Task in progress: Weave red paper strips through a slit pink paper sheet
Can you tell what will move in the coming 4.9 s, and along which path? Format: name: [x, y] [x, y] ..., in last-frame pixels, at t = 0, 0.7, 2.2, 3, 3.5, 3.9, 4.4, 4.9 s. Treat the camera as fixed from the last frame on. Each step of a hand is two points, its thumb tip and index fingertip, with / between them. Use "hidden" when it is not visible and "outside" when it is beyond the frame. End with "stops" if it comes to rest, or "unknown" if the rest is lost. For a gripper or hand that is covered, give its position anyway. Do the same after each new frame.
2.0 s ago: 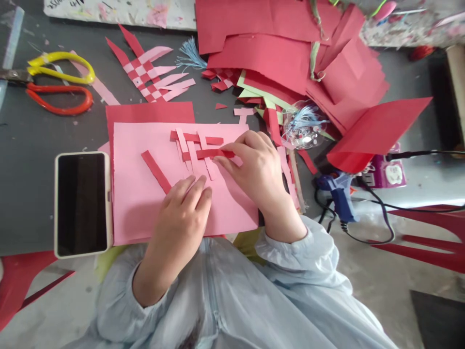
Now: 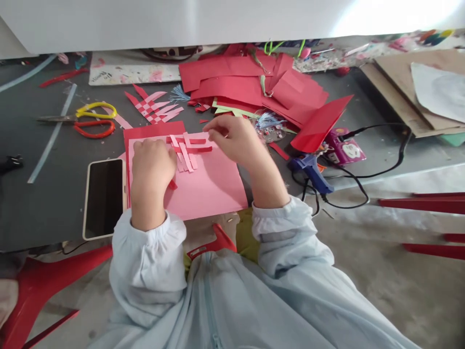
woven pink and red paper piece: [187, 148] [190, 145] [199, 125] [211, 125] [213, 127] [216, 129] [223, 121] [225, 123]
left hand: [170, 150]/[169, 159] [187, 148]/[181, 136] [214, 133]/[193, 132] [225, 140]/[209, 140] [225, 129]/[216, 145] [233, 130]/[222, 140] [226, 138]/[211, 158] [221, 141]/[209, 160]
right hand: [213, 135]/[204, 135] [200, 153]/[195, 147] [228, 126]/[215, 141] [233, 115]/[231, 129] [231, 116]/[231, 131] [234, 117]/[236, 135] [248, 109]/[249, 127] [252, 106]/[248, 123]

